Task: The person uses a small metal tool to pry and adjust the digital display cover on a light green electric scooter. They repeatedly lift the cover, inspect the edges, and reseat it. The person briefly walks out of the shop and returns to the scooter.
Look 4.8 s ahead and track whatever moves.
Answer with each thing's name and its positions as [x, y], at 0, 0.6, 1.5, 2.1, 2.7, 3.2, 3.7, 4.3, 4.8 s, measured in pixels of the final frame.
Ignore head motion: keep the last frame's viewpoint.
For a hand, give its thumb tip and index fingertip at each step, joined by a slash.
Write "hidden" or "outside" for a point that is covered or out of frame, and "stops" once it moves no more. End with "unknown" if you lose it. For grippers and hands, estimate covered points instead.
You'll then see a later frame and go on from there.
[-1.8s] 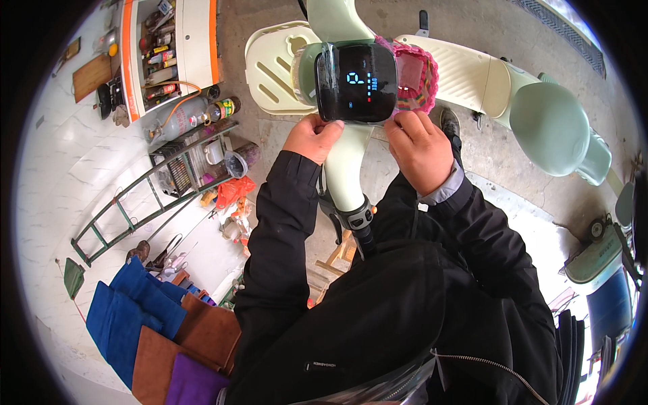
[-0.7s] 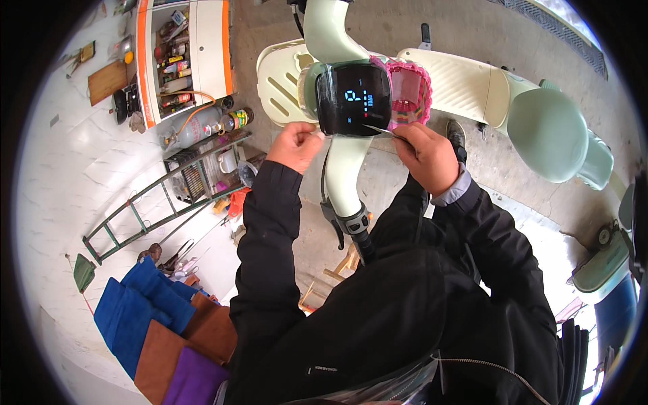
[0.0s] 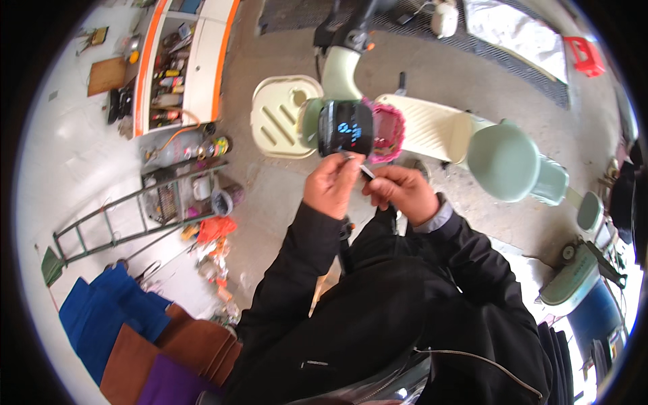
slim metal utility knife: [363, 169] [411, 187] [528, 257] [523, 291] [510, 295] [503, 286] [495, 284] [457, 254] [402, 228]
left hand: [354, 163]/[358, 161] [404, 177]/[413, 175] [523, 272]/[521, 261] [518, 303]/[526, 295] [511, 305]/[519, 297] [503, 298]/[513, 291] [497, 294]/[513, 286] [454, 263]/[468, 256] [377, 223]/[390, 209]
right hand: [374, 182]/[366, 185] [418, 211]/[419, 204] [537, 271]/[543, 266] [542, 283]/[551, 278] [534, 283]/[543, 280] [526, 271]/[533, 269] [520, 263]/[524, 260] [494, 222]/[491, 218] [436, 249]/[428, 233]

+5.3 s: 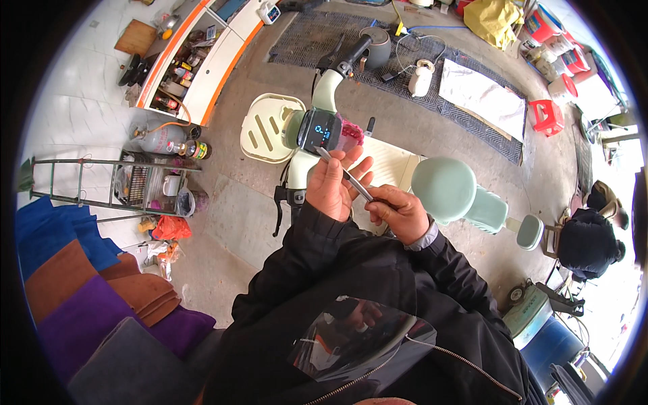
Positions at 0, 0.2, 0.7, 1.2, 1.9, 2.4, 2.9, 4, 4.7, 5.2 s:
slim metal utility knife: [348, 176] [347, 174] [345, 159] [333, 121] [325, 116] stops
left hand: [332, 159]/[342, 154] [334, 159]/[343, 153] [343, 158]/[354, 153] [312, 125]/[303, 114] stops
right hand: [372, 208]/[364, 196] [369, 206]/[362, 193] [350, 175]/[345, 170] [340, 129]/[342, 122] [338, 126]/[335, 115] stops

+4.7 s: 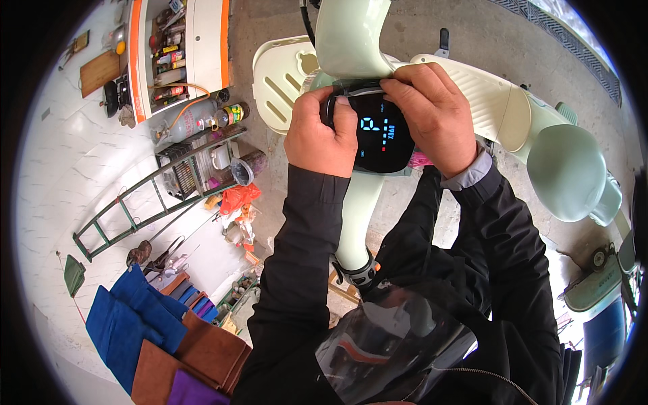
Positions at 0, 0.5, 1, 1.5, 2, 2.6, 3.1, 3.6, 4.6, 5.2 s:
slim metal utility knife: [370, 90] [371, 91] [372, 90] [373, 90] [376, 89] [380, 87] [387, 87] [393, 86] [406, 88] [417, 90]

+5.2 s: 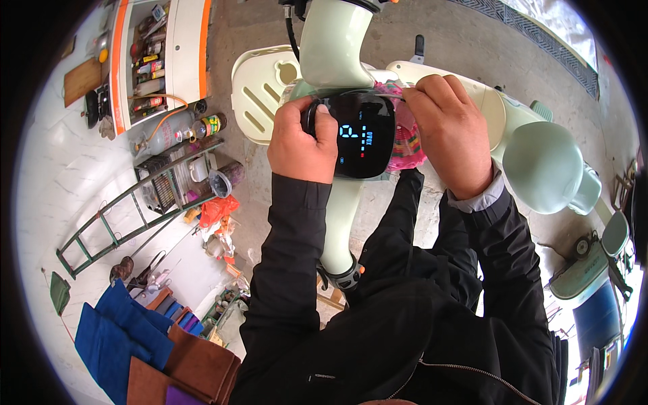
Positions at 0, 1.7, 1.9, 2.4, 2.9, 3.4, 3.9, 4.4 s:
slim metal utility knife: [393, 96] [408, 110] [407, 110] [410, 120] [406, 127] [404, 136] [410, 138] [422, 81]
right hand: [422, 111]/[410, 94] [427, 130]/[421, 115] [425, 130]/[421, 118] [420, 140]/[421, 132] [415, 151]/[420, 150] [403, 155]/[414, 159] [408, 153]/[415, 146] [394, 91]/[392, 96]

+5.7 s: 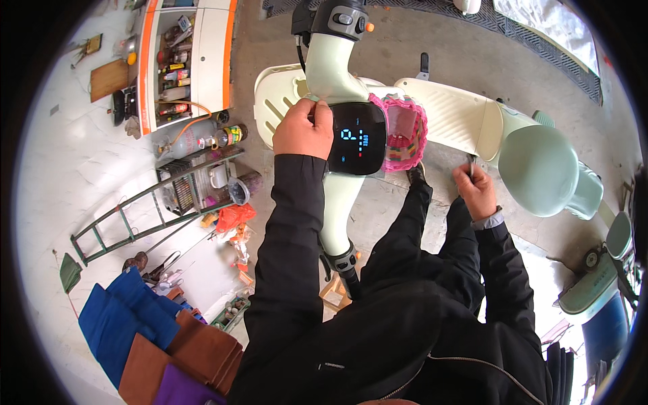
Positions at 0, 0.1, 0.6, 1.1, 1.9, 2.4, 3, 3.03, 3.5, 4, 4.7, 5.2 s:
slim metal utility knife: [472, 169] [460, 182] [470, 199] [463, 205] [362, 179] [409, 234] [442, 226] [440, 223] [390, 175] [365, 171] [351, 174] [346, 173]
left hand: [323, 102]/[318, 111] [321, 104]/[317, 111] [321, 152]/[288, 133] [332, 128]/[320, 103] [329, 173]/[321, 166] [345, 210]/[341, 196] [415, 255]/[414, 236] [413, 254]/[413, 239] [303, 199]/[300, 194] [332, 168]/[331, 169] [333, 169]/[333, 170] [333, 173]/[329, 174]
right hand: [453, 175]/[454, 174] [447, 190]/[450, 187] [469, 206]/[472, 201] [459, 210]/[464, 208] [375, 189]/[370, 172] [390, 234]/[406, 231] [419, 245]/[417, 236] [419, 244]/[418, 236] [399, 182]/[398, 175] [376, 174]/[374, 169] [361, 177]/[360, 171] [358, 178]/[355, 171]

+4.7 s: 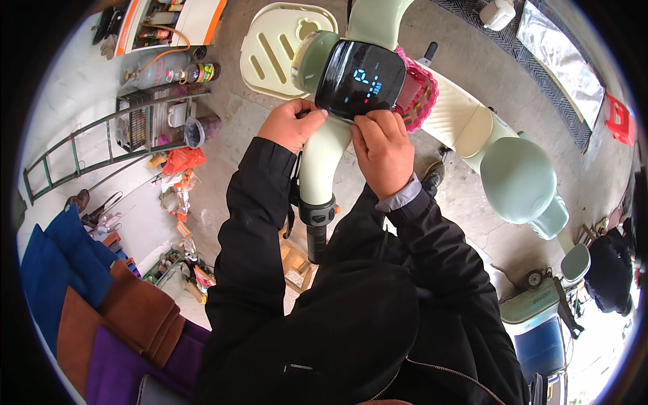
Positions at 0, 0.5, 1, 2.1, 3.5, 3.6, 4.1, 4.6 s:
slim metal utility knife: [347, 120] [343, 118] [341, 117] [342, 119] [351, 124] [353, 123] [362, 127] [369, 129]
right hand: [356, 127]/[358, 120] [353, 128]/[354, 117] [352, 126]/[353, 116] [352, 130]/[352, 118] [364, 134]/[364, 126] [365, 134]/[365, 126] [373, 137]/[372, 128] [381, 137]/[380, 130]

